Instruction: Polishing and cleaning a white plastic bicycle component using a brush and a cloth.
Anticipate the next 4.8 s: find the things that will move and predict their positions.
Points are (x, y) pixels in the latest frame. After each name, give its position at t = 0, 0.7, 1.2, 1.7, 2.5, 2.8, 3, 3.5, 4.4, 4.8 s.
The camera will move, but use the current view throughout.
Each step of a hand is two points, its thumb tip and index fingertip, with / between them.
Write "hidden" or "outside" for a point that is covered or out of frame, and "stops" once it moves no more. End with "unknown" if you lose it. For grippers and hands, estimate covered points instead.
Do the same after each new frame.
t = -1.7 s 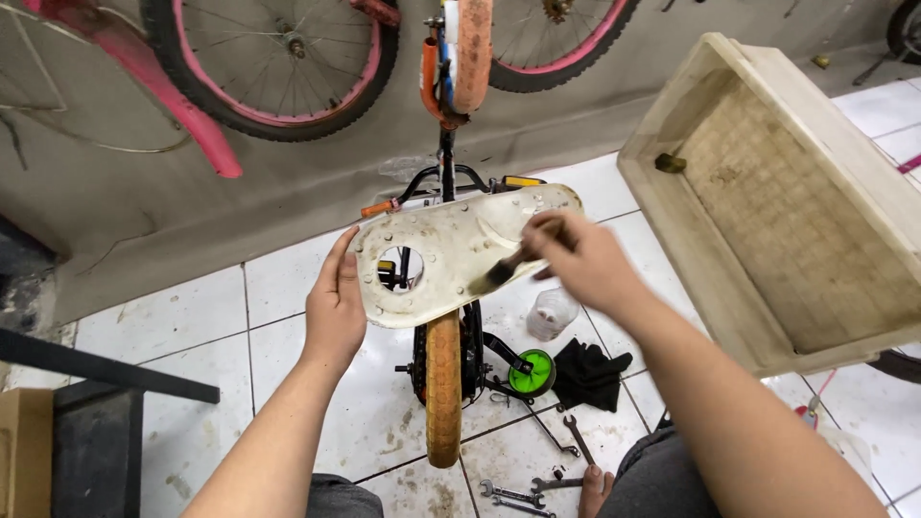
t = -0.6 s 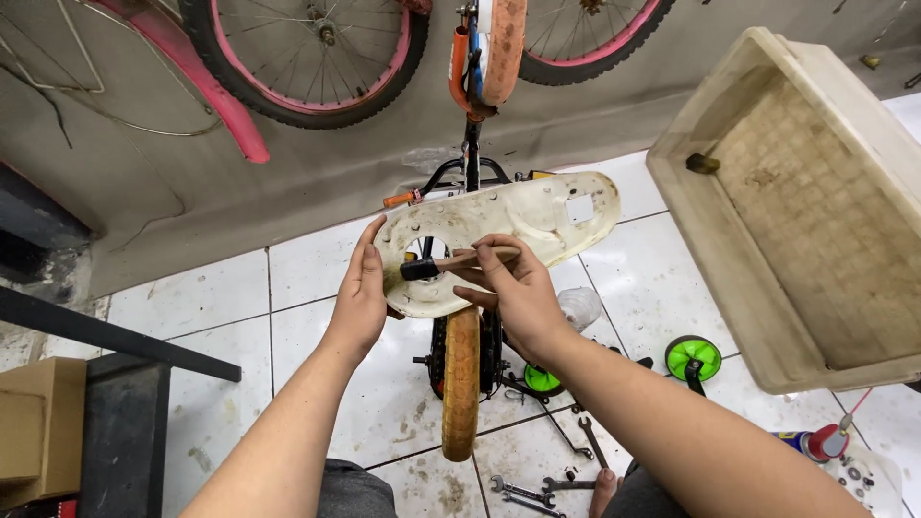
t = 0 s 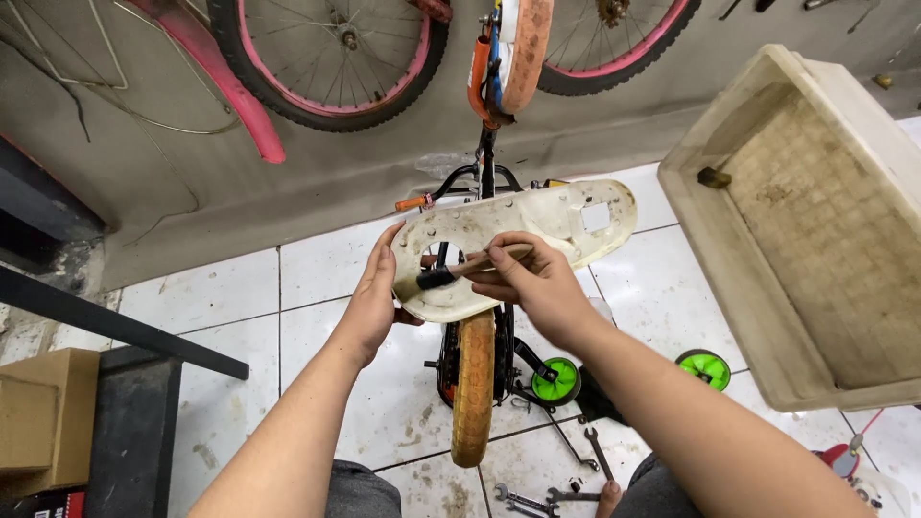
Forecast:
white plastic chain guard: (504, 237) (503, 239) (503, 233) (505, 230) (503, 247) (509, 243) (507, 246) (508, 247) (491, 254) (491, 256)
wooden-handled brush: (460, 270) (467, 285) (463, 232) (467, 236) (541, 211) (480, 243) (463, 244) (450, 264) (601, 236) (608, 247)
left hand: (382, 242)/(400, 223) (389, 241)/(408, 225) (390, 241)/(404, 224) (399, 238)/(413, 222) (401, 244)/(409, 228) (402, 248)/(410, 232) (400, 248)/(407, 230) (398, 243)/(406, 228) (382, 245)/(392, 224) (380, 245)/(390, 222)
right hand: (494, 244)/(489, 247) (495, 279)/(485, 274) (482, 258)/(473, 251) (489, 253)/(477, 247) (539, 241)/(531, 234) (493, 283)/(476, 277) (492, 287)/(471, 283) (482, 309)/(459, 307) (595, 242)/(588, 233) (613, 251)/(600, 242)

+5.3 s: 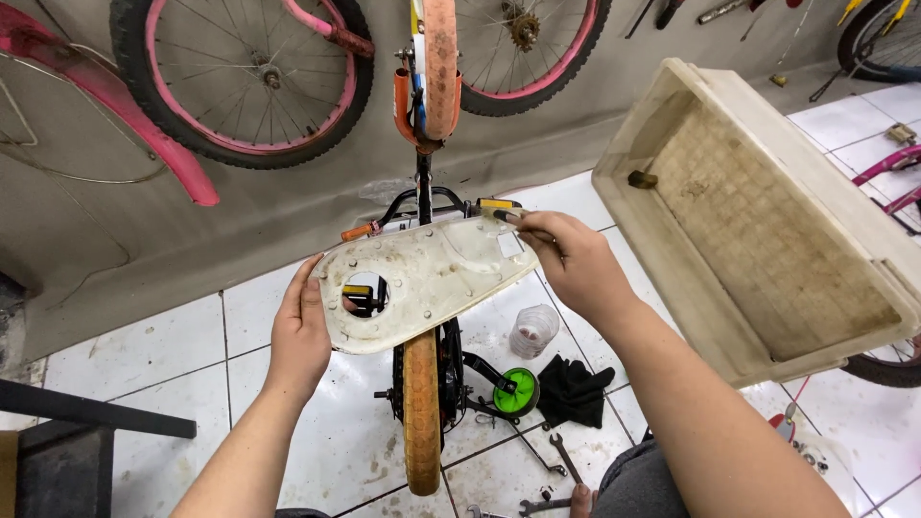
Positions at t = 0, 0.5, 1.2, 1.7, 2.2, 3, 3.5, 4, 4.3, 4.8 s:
white plastic chain guard: (423, 281) (419, 273) (411, 270) (413, 270) (410, 272) (389, 268) (402, 274) (438, 282) (439, 296) (429, 298)
wooden-handled brush: (521, 223) (533, 248) (575, 239) (566, 299) (542, 327) stops
black cloth: (573, 391) (573, 391) (573, 391) (573, 391) (573, 391) (566, 377) (630, 341) (360, 289) (350, 299) (362, 293)
left hand: (311, 281)/(320, 257) (301, 278)/(313, 255) (297, 280)/(303, 258) (305, 280)/(307, 258) (319, 291)/(319, 271) (298, 275)/(298, 254) (291, 276)/(317, 278) (298, 283)/(319, 281) (314, 288)/(333, 282) (312, 295)/(328, 293)
right hand: (528, 233)/(518, 226) (527, 249)/(526, 242) (597, 211)/(597, 213) (577, 284)/(575, 285) (587, 292)/(583, 294) (578, 394)/(580, 397) (638, 304)/(651, 296) (426, 302)/(403, 277) (422, 326)/(387, 298) (386, 344)/(384, 314)

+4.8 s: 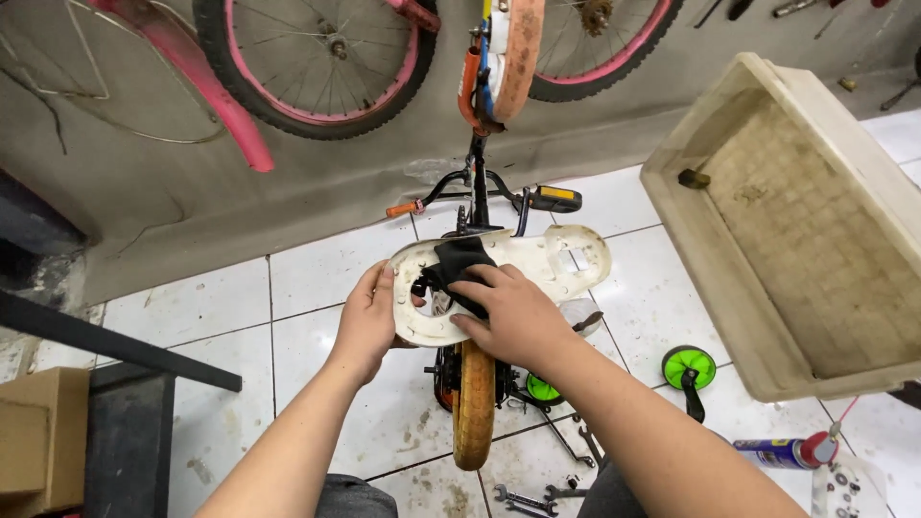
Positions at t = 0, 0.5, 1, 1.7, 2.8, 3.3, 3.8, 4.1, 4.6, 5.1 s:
white plastic chain guard: (497, 276) (490, 292) (488, 297) (490, 300) (489, 285) (498, 294) (501, 287) (479, 288) (475, 282) (482, 280)
black cloth: (463, 270) (437, 286) (412, 299) (401, 304) (444, 290) (421, 333) (430, 345) (422, 351) (483, 313) (508, 283)
left hand: (389, 263)/(397, 263) (387, 308)/(389, 295) (383, 323)/(381, 305) (379, 317)/(389, 294) (393, 300)/(396, 277) (375, 309)/(395, 285) (387, 314)/(393, 284) (372, 313)/(376, 283) (372, 302)/(371, 269) (369, 299)/(373, 271)
right hand: (457, 317)/(453, 288) (459, 326)/(420, 301) (437, 339)/(396, 321) (429, 347)/(388, 326) (448, 279)/(448, 263) (418, 363)/(401, 342) (423, 301)/(414, 281) (436, 362)/(397, 346) (508, 327)/(481, 315) (509, 313)/(503, 301)

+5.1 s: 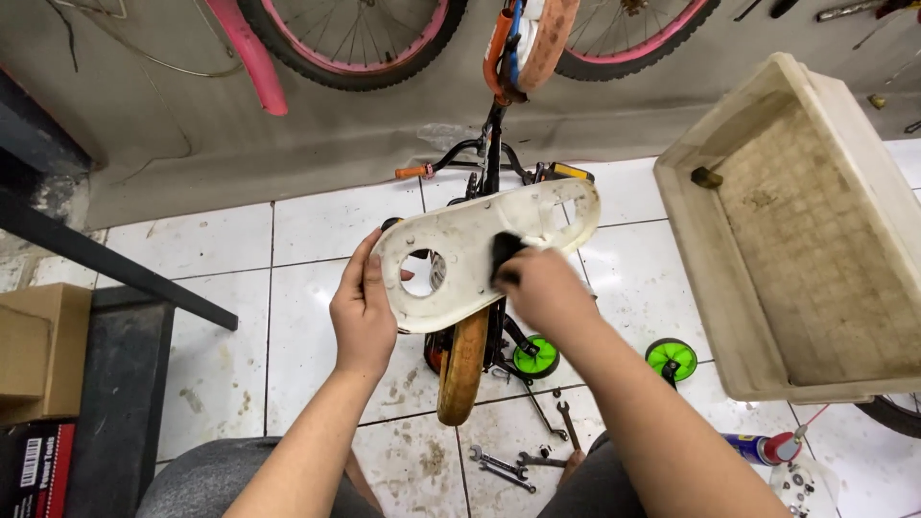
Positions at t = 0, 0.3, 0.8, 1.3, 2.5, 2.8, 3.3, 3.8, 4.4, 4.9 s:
white plastic chain guard: (481, 252) (476, 252) (462, 257) (467, 264) (473, 267) (484, 263) (492, 265) (489, 276) stops
black cloth: (507, 256) (465, 281) (521, 249) (514, 170) (493, 230) (441, 253) (440, 255) (498, 233) (422, 273) (419, 289)
left hand: (366, 259)/(373, 232) (361, 257)/(368, 230) (348, 258)/(355, 241) (359, 256)/(366, 236) (377, 259)/(383, 232) (386, 264)/(391, 232) (384, 268)/(394, 235) (389, 267)/(399, 238) (375, 263)/(393, 240) (369, 255)/(386, 238)
right hand: (505, 290)/(499, 277) (458, 323)/(450, 291) (519, 222)/(521, 217) (554, 208)/(520, 194) (458, 258)/(455, 246) (415, 296)/(422, 263) (392, 292)/(395, 292) (496, 255)/(502, 243) (411, 315)/(403, 305) (406, 338)/(394, 320)

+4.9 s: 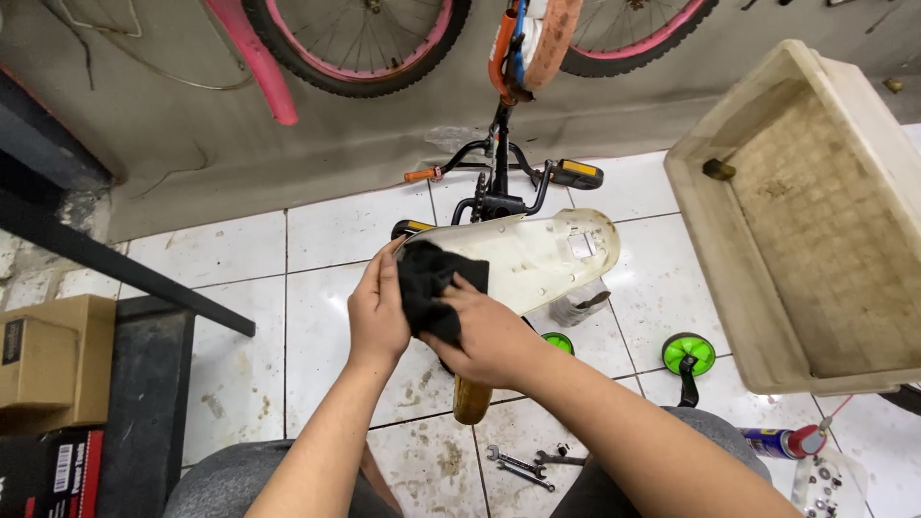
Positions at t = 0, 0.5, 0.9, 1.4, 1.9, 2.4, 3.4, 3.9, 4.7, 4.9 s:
white plastic chain guard: (507, 270) (500, 275) (514, 280) (519, 304) (514, 302) (509, 300) (504, 288) (476, 304) (448, 266) (414, 244)
black cloth: (436, 286) (536, 254) (451, 262) (460, 241) (474, 253) (466, 251) (585, 208) (490, 279) (479, 254) (473, 263)
left hand: (387, 254)/(403, 237) (391, 253)/(403, 235) (407, 258)/(419, 234) (416, 269)/(425, 250) (413, 267)/(424, 248) (408, 265)/(422, 240) (391, 258)/(393, 232) (361, 258)/(368, 253) (418, 256)/(433, 248) (339, 259)/(369, 232)
right hand: (425, 335)/(412, 318) (540, 286)/(549, 282) (439, 299)/(424, 280) (474, 246)/(444, 225) (516, 253)/(493, 232) (488, 252)/(468, 230) (604, 213)/(603, 190) (515, 320)/(502, 287) (496, 299)/(482, 261) (507, 308)/(484, 283)

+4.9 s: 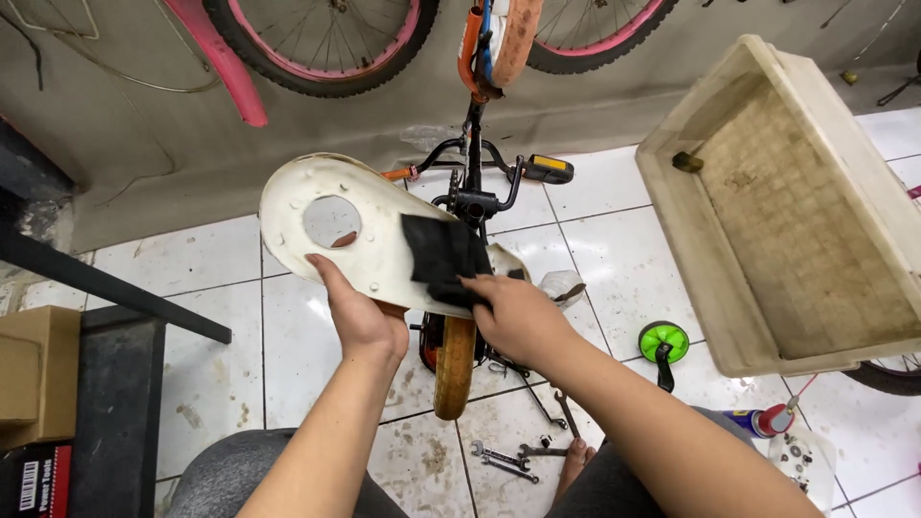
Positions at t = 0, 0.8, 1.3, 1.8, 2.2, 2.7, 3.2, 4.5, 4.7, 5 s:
white plastic chain guard: (386, 242) (375, 239) (374, 241) (367, 237) (375, 229) (357, 215) (321, 219) (368, 221) (369, 223) (360, 217)
black cloth: (448, 259) (417, 267) (439, 281) (528, 234) (474, 261) (475, 248) (443, 276) (480, 257) (475, 255) (459, 260)
left hand: (309, 259)/(340, 231) (294, 247)/(329, 229) (287, 245)/(328, 230) (276, 245)/(315, 232) (297, 233)/(341, 216) (283, 230)/(326, 214) (236, 232)/(274, 215) (288, 231)/(333, 226) (290, 231)/(335, 221) (282, 232)/(324, 225)
right hand: (482, 302)/(460, 280) (461, 329)/(428, 298) (485, 317)/(461, 297) (548, 267)/(540, 234) (482, 302)/(449, 263) (476, 289)/(452, 236) (453, 313)/(408, 287) (469, 279)/(438, 218) (468, 277)/(436, 218) (448, 288)/(420, 241)

